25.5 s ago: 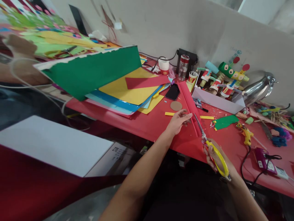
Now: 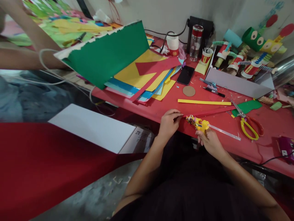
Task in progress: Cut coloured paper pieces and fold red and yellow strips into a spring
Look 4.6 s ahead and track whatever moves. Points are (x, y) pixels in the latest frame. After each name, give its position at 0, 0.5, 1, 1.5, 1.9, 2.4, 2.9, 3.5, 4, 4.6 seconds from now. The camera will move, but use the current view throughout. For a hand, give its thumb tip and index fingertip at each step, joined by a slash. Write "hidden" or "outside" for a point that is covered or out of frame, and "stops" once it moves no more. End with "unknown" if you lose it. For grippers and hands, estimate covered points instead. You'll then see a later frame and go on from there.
folded red paper strip: (204, 114) (207, 114) (202, 114) (201, 115) (205, 113) (200, 116) (202, 114) (202, 114) (198, 113) (202, 115)
yellow hot glue gun: (199, 123) (204, 123) (225, 120) (240, 121) (273, 119) (269, 124) stops
left hand: (180, 115)/(184, 116) (180, 116)/(184, 116) (181, 117)/(183, 116) (181, 117)/(183, 117) (178, 120)/(187, 117) (182, 121)/(188, 119) (188, 122)/(194, 117) (187, 116)/(191, 113) (183, 115)/(189, 113) (197, 120)/(195, 116)
right hand: (196, 129)/(199, 138) (199, 127)/(203, 138) (218, 123)/(221, 133) (232, 123)/(232, 133) (267, 124)/(275, 122) (211, 121)/(202, 115) (214, 118)/(206, 114) (220, 114)/(214, 111) (217, 114)/(210, 114) (214, 122)/(207, 117)

